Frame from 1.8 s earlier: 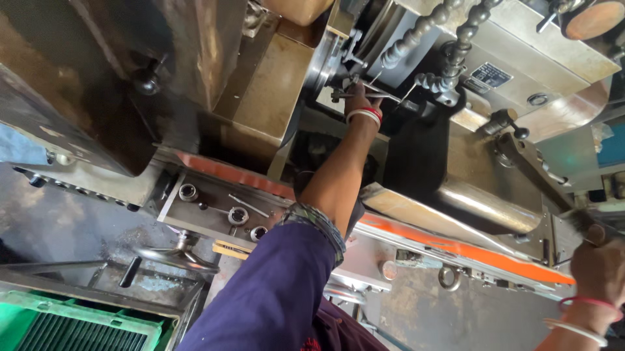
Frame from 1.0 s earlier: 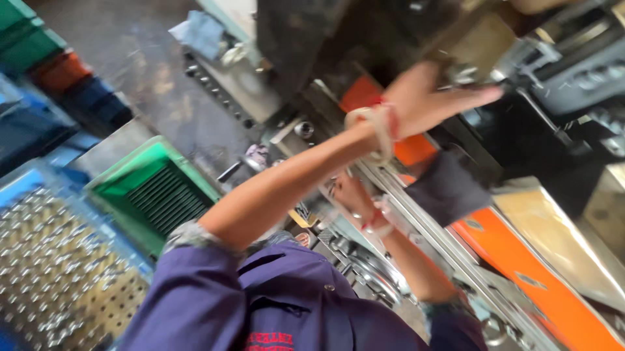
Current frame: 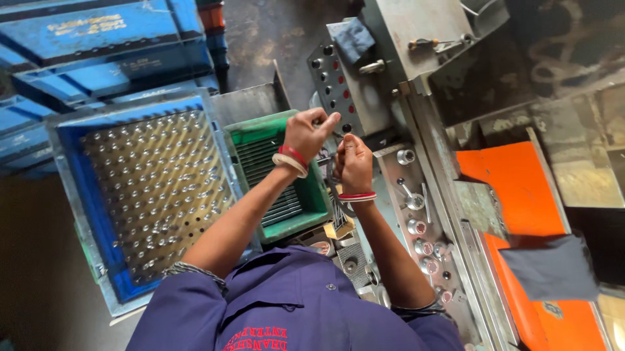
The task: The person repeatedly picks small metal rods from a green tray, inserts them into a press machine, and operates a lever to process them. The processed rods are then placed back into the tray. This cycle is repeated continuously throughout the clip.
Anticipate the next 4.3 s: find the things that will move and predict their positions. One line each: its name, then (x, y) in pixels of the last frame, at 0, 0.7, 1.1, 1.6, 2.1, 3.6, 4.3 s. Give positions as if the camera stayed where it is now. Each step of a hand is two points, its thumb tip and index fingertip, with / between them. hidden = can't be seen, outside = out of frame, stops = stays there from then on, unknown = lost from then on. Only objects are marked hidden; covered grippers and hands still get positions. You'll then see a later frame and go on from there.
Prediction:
small steel rod: hidden hidden hidden hidden hidden (321, 221) (334, 219)
thin metal hex key: (339, 136) (285, 146) (262, 137) (262, 149) (261, 161) (346, 242) (351, 232)
left hand: (335, 116)/(327, 128) (267, 109)/(269, 130) (177, 144)/(179, 156) (205, 219)/(203, 220) (202, 204)/(195, 213) (332, 205)/(329, 214) (342, 196)/(343, 204)
right hand: (351, 135)/(342, 149) (281, 151)/(281, 153) (252, 150)/(250, 143) (239, 152)/(241, 153) (247, 158)/(245, 159) (337, 247)/(339, 238) (346, 249)/(349, 269)

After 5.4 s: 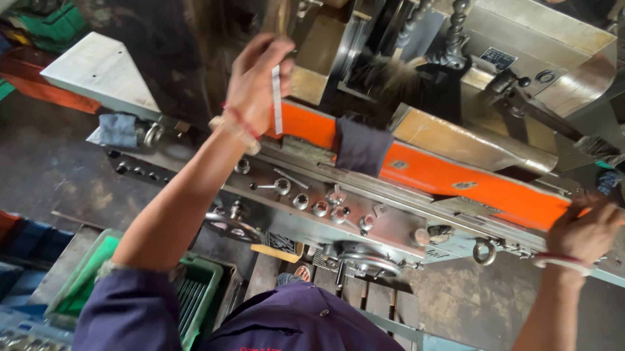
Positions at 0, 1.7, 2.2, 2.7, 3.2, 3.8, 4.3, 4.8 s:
small steel rod: (277, 99) hidden hidden (398, 95) (400, 91) (399, 92) (396, 89) (394, 88)
left hand: (285, 46)/(287, 47) (405, 92)/(404, 90) (405, 93)/(402, 90) (410, 52)/(412, 59) (400, 45)/(403, 57) (399, 46)/(401, 58) (399, 47)/(400, 54) (381, 44)/(389, 51)
right hand: (579, 209)/(580, 210) (623, 143)/(617, 158) (607, 142)/(613, 147) unknown

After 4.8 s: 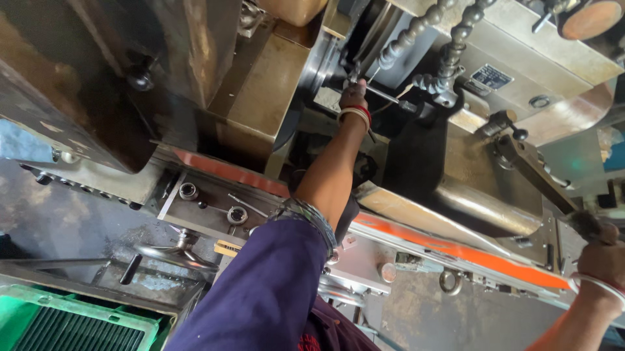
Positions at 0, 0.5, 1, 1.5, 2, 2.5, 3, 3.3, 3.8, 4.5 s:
long metal machine lever: (547, 185) (546, 183) (549, 184) (541, 186) (525, 184) hidden hidden hidden hidden hidden
small steel rod: (381, 94) (366, 118) (357, 98) (359, 95) (272, 158) (165, 236) (28, 335) outside outside hidden
small steel rod: (368, 127) (350, 99) (365, 99) (377, 93) (376, 98) (291, 145) hidden hidden hidden hidden
thin metal hex key: hidden hidden (582, 254) (548, 276) (494, 310) (263, 306) (27, 303) outside outside hidden
left hand: (358, 65)/(367, 73) (361, 82)/(365, 86) (353, 73)/(355, 71) (353, 67)/(357, 65) (388, 80)/(387, 72) (125, 160)/(122, 146) outside/(7, 301) outside outside outside
right hand: (605, 232)/(594, 252) (589, 221)/(592, 239) (592, 227)/(610, 232) (601, 240)/(598, 260) (494, 286)/(480, 272) (170, 222)/(181, 194) (28, 298)/(40, 312) outside/(4, 346) outside outside

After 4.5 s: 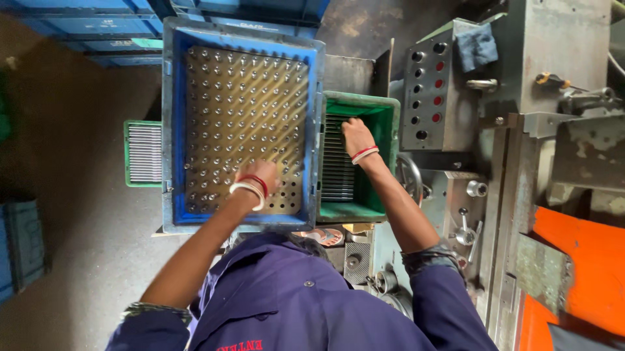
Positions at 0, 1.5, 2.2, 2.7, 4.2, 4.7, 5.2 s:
small steel rod: hidden (384, 194) (360, 206) (348, 218) (353, 202) (496, 229) outside
left hand: (280, 179)/(271, 174) (384, 154)/(389, 165) (425, 196)/(411, 203) (419, 203)/(396, 212) (391, 167)/(384, 169) (556, 219)/(550, 220) outside
right hand: (337, 125)/(336, 122) (390, 219)/(397, 224) (416, 244)/(422, 238) (407, 244)/(415, 237) (414, 312)/(401, 324) outside outside

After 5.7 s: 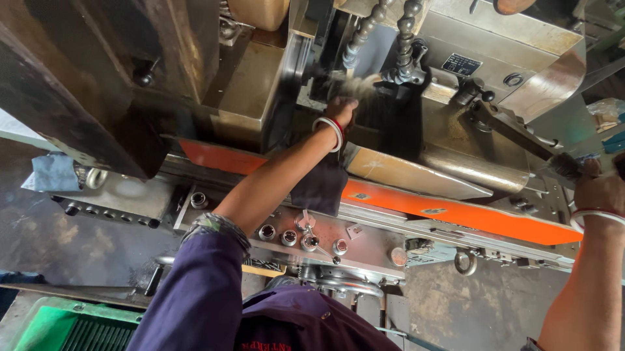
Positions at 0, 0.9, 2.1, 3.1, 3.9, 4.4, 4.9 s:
long metal machine lever: (527, 141) (523, 140) (529, 145) (520, 143) (533, 143) (528, 139) (482, 126)
small steel rod: hidden (348, 84) (356, 83) (358, 94) (339, 91) (341, 89) (365, 112)
small steel rod: (341, 146) hidden (359, 116) (359, 111) (352, 84) (353, 80) (320, 87)
left hand: (363, 93)/(361, 96) (359, 104)/(359, 105) (355, 61)/(357, 79) (337, 63)/(344, 65) (330, 71)/(331, 73) (328, 66)/(331, 66) (366, 78)/(367, 69)
right hand: (591, 157)/(597, 182) (590, 159)/(596, 178) (598, 176)/(594, 200) (580, 178)/(585, 208) (581, 164)/(593, 172) (578, 176)/(594, 192) (420, 223)/(423, 212)

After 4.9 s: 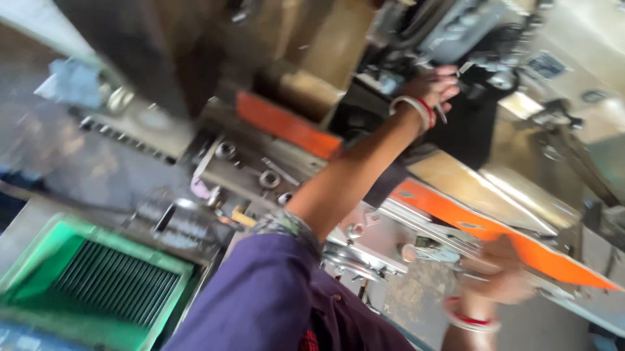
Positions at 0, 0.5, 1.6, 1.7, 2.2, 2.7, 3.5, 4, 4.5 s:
small steel rod: (438, 107) hidden (35, 332) (27, 318) hidden hidden hidden hidden hidden
small steel rod: (414, 71) (372, 79) hidden hidden hidden hidden hidden hidden hidden
small steel rod: hidden hidden hidden hidden hidden hidden (39, 342) (72, 327) outside
thin metal hex key: hidden hidden (53, 287) (39, 293) outside outside (54, 336) (132, 331) (117, 335)
left hand: (455, 69)/(458, 59) (188, 120)/(181, 109) (20, 258)/(34, 277) outside outside outside outside/(4, 327) (60, 309)/(51, 306) (90, 294)/(112, 300)
right hand: (472, 244)/(479, 233) (212, 189)/(218, 152) (40, 286)/(62, 279) (29, 290)/(40, 283) outside (4, 318)/(7, 315) (61, 345)/(81, 332) (137, 342)/(144, 325) (146, 332)/(138, 327)

